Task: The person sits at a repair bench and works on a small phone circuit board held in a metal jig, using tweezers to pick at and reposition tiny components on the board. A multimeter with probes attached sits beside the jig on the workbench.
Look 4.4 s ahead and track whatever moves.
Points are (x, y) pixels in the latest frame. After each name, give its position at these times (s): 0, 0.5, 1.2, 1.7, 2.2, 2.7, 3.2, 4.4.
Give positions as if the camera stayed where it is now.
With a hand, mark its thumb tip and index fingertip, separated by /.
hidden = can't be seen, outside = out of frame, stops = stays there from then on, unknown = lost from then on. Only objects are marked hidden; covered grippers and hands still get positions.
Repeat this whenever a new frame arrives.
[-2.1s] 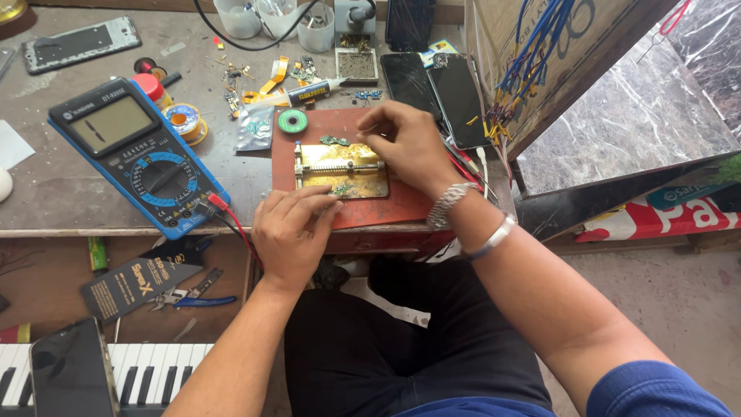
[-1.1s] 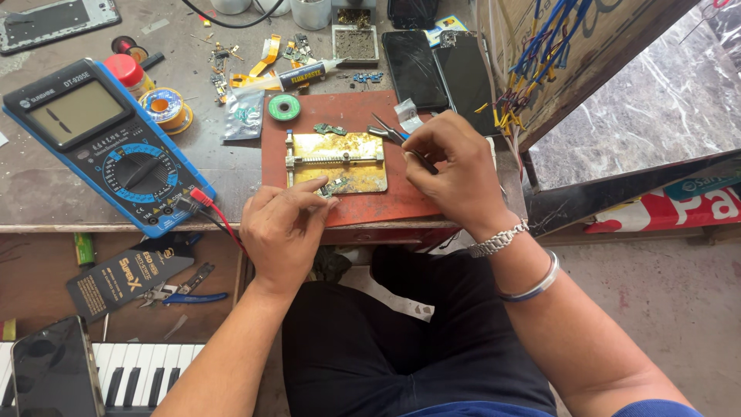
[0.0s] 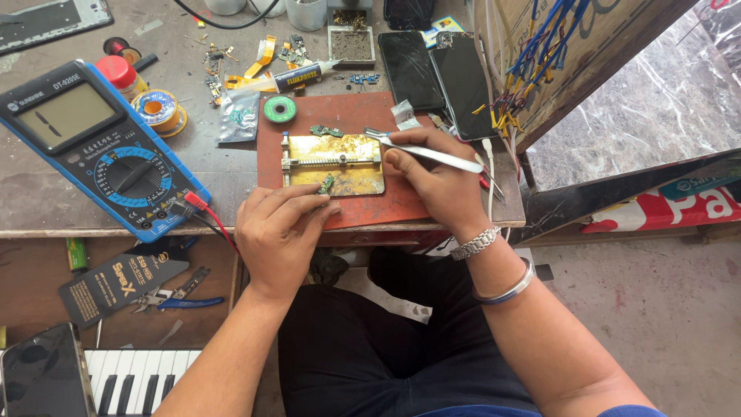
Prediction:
silver metal tweezers: (426, 153) (409, 163) (410, 161) (411, 154) (411, 153) (415, 168) (403, 187) (401, 197)
right hand: (392, 154)/(392, 140) (386, 162)/(386, 147) (387, 162)/(389, 149) (387, 156)/(389, 143) (387, 155)/(388, 145) (390, 168)/(390, 157) (383, 189)/(382, 181) (380, 201)/(378, 192)

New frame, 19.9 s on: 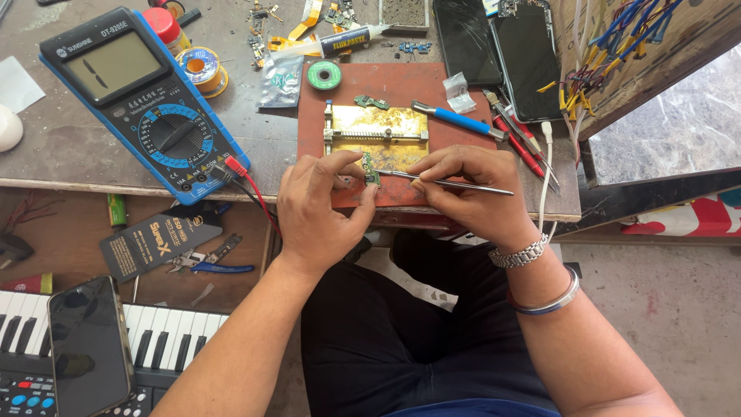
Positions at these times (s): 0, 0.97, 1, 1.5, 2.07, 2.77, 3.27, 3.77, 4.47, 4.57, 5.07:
silver metal tweezers: (446, 183) (438, 186) (438, 186) (431, 185) (399, 193) (391, 194) (392, 194) (346, 209) outside outside hidden
small green circuit board: (369, 170) (364, 172) (364, 172) (352, 172) (301, 177) (292, 178) (293, 177) (222, 189) outside outside hidden
left hand: (368, 187)/(357, 153) (362, 190)/(351, 158) (362, 190)/(351, 157) (349, 192)/(336, 157) (300, 199)/(275, 159) (292, 201)/(265, 161) (292, 201)/(266, 161) (225, 218)/(174, 170) unknown

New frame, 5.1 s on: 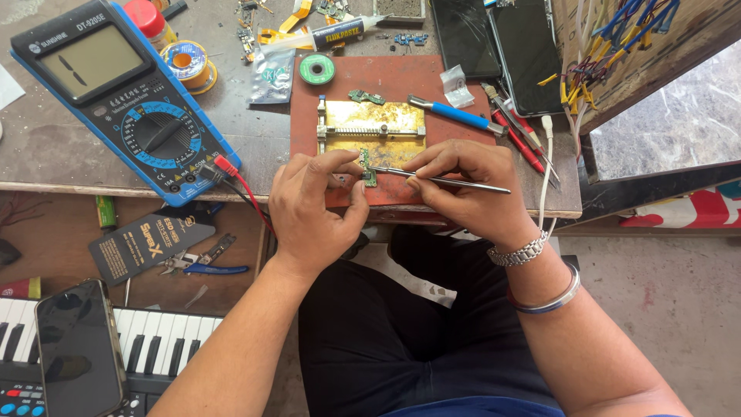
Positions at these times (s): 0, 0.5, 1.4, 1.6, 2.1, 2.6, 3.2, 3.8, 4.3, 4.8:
silver metal tweezers: (442, 181) (385, 193) (569, 252) (602, 314) outside outside outside outside outside outside
small green circuit board: (367, 168) (293, 177) (391, 273) stops
left hand: (358, 184)/(354, 154) (262, 202)/(235, 160) (445, 260)/(443, 242) (443, 317)/(440, 302) outside outside outside outside outside outside
right hand: (421, 182)/(425, 176) (357, 196)/(362, 188) (525, 241)/(543, 228) (557, 304)/(574, 292) outside outside outside outside unknown

